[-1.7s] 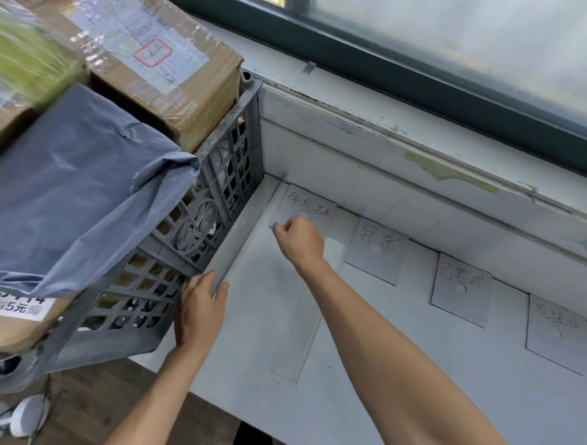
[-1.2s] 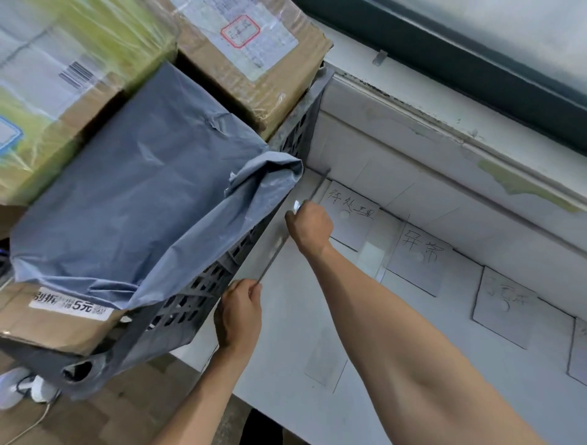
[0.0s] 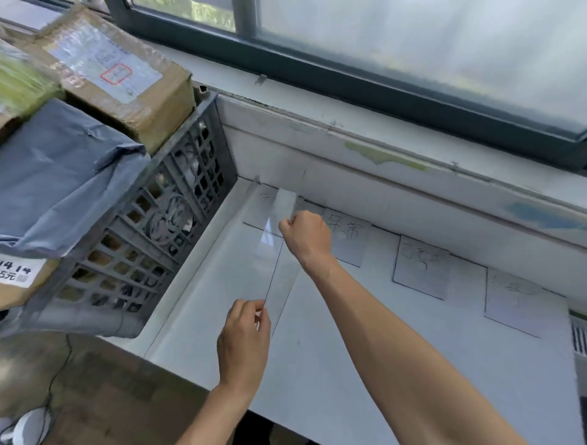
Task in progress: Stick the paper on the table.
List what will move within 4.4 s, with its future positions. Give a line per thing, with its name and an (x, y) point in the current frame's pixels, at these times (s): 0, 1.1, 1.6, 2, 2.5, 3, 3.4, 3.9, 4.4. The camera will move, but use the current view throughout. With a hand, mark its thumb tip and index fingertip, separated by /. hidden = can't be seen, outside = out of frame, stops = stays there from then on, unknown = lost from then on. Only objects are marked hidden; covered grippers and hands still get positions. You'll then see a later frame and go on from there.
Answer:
long clear plastic divider: (266, 286) (370, 331) (370, 329) (369, 329) (357, 287) stops
short clear plastic divider: hidden hidden hidden hidden hidden (214, 238) (205, 242) (203, 241) (192, 235)
left hand: (263, 312)/(264, 304) (372, 355)/(372, 350) (372, 353)/(372, 347) (374, 353)/(371, 346) (264, 296)/(264, 291) (184, 291)/(178, 292) (177, 293)/(183, 300) (182, 288)/(183, 284) (178, 288)/(176, 283)
right hand: (292, 226)/(299, 235) (397, 281)/(399, 292) (396, 278)/(400, 290) (393, 277)/(397, 291) (417, 240)/(413, 261) (257, 228)/(261, 238) (217, 224)/(224, 231) (223, 222)/(224, 232) (222, 219)/(227, 222)

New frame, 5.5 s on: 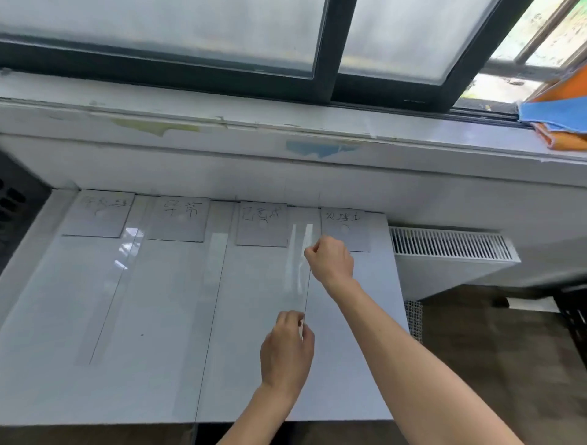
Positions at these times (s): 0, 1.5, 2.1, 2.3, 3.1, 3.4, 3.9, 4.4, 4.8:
short clear plastic divider: (298, 280) (304, 287) (300, 304) stops
long clear plastic divider: hidden hidden hidden hidden outside outside outside outside (238, 340)
left hand: (303, 321)/(302, 311) (314, 316)/(312, 311) (225, 244)/(219, 244) (108, 239)/(113, 243) outside outside outside (43, 357)/(44, 354) (251, 349)/(250, 343)
right hand: (319, 251)/(323, 257) (320, 254)/(322, 260) (320, 204)/(322, 215) (263, 187)/(269, 197) (4, 254)/(20, 259) (12, 255)/(21, 262) (10, 243)/(9, 250) (71, 244)/(76, 250) (257, 245)/(266, 257)

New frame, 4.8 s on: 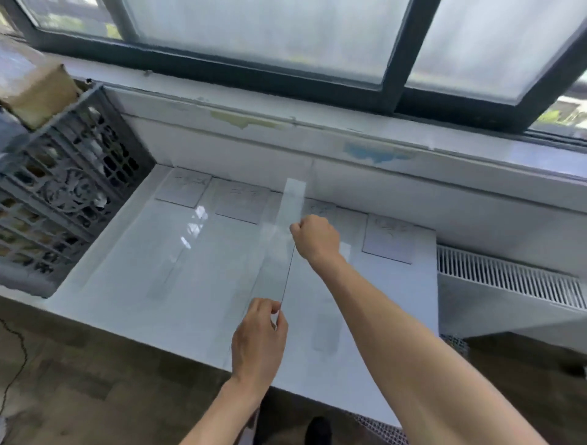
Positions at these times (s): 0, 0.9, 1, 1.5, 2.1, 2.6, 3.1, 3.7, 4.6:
long clear plastic divider: (272, 280) (472, 341) (472, 341) (467, 325) (464, 320) (468, 320) (465, 309) (465, 309) hidden
left hand: (280, 310)/(280, 306) (446, 386)/(442, 379) (452, 387)/(446, 379) (448, 371)/(442, 363) (448, 369)/(442, 361) (450, 369)/(444, 361) (450, 349)/(436, 342) (298, 231)/(279, 215) (86, 257)/(84, 253)
right hand: (302, 228)/(307, 239) (448, 290)/(448, 298) (448, 291)/(447, 297) (446, 284)/(444, 289) (446, 283)/(443, 289) (448, 283)/(446, 287) (447, 274)/(452, 284) (354, 215)/(367, 197) (131, 208)/(139, 218)

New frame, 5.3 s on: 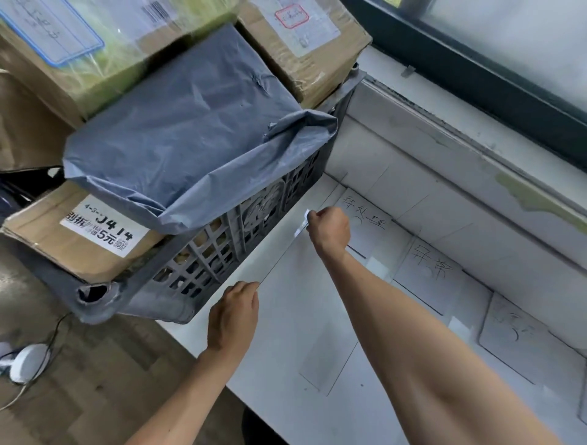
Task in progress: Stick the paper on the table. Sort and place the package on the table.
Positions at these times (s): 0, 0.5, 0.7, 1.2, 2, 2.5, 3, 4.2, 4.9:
clear plastic divider: (280, 255) (275, 251) (279, 248) (265, 259) stops
yellow-taped cardboard box: (105, 32) (105, 32) (105, 32) (105, 32) (125, 8) (153, 35) outside (544, 130) (407, 296)
left hand: (252, 295)/(254, 287) (244, 292)/(247, 285) (253, 288)/(249, 270) (301, 339)/(302, 313) outside outside outside unknown
right hand: (316, 217)/(315, 230) (314, 217)/(314, 229) (312, 206)/(314, 228) (382, 202)/(372, 218) (166, 18)/(174, 25) (130, 35)/(158, 53) outside outside (496, 397)/(494, 365)

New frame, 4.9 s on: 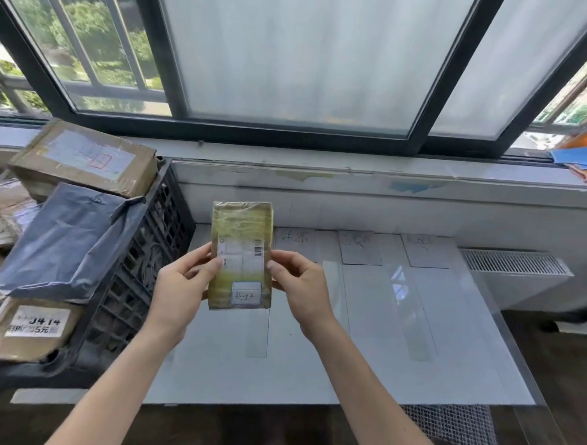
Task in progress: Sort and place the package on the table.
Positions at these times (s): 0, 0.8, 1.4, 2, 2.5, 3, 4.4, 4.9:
yellow-taped cardboard box: (241, 255) (214, 285) (282, 267) (435, 272) (458, 266) (460, 277) (436, 279) (436, 279)
left hand: (219, 260)/(218, 243) (192, 283)/(196, 268) (264, 265)/(271, 255) (420, 271)/(435, 257) (446, 260)/(447, 251) (452, 278)/(464, 266) (422, 266)/(402, 248) (305, 230)/(279, 205)
right hand: (272, 265)/(269, 255) (238, 290)/(234, 284) (308, 276)/(305, 269) (467, 279)/(463, 272) (490, 273)/(482, 266) (487, 282)/(479, 276) (456, 265)/(453, 251) (334, 229)/(327, 206)

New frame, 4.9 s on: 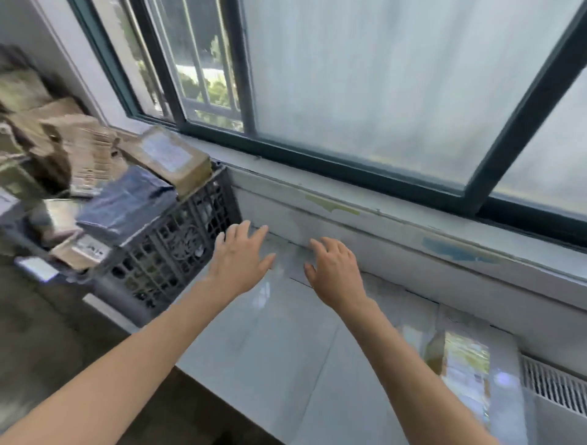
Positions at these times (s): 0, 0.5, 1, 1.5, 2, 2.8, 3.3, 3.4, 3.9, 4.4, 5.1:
gray plastic mailer package: (127, 204) (127, 204) (134, 202) (120, 199) (140, 193) (237, 223) (225, 220) (223, 220) (231, 250) (373, 340) outside
left hand: (274, 250)/(263, 221) (99, 196)/(84, 174) (118, 203)/(109, 192) (107, 189)/(128, 181) (94, 171)/(101, 158) (206, 208)/(215, 188) (188, 192)/(222, 209) (189, 195)/(221, 213) (221, 229)/(243, 241) (355, 309)/(369, 310) outside
right hand: (306, 260)/(312, 237) (125, 191)/(150, 174) (161, 190)/(194, 185) (121, 177)/(169, 207) (183, 178)/(163, 192) (250, 222)/(243, 227) (258, 246)/(255, 241) (257, 244)/(255, 233) (245, 245)/(246, 247) (402, 341)/(386, 345) outside

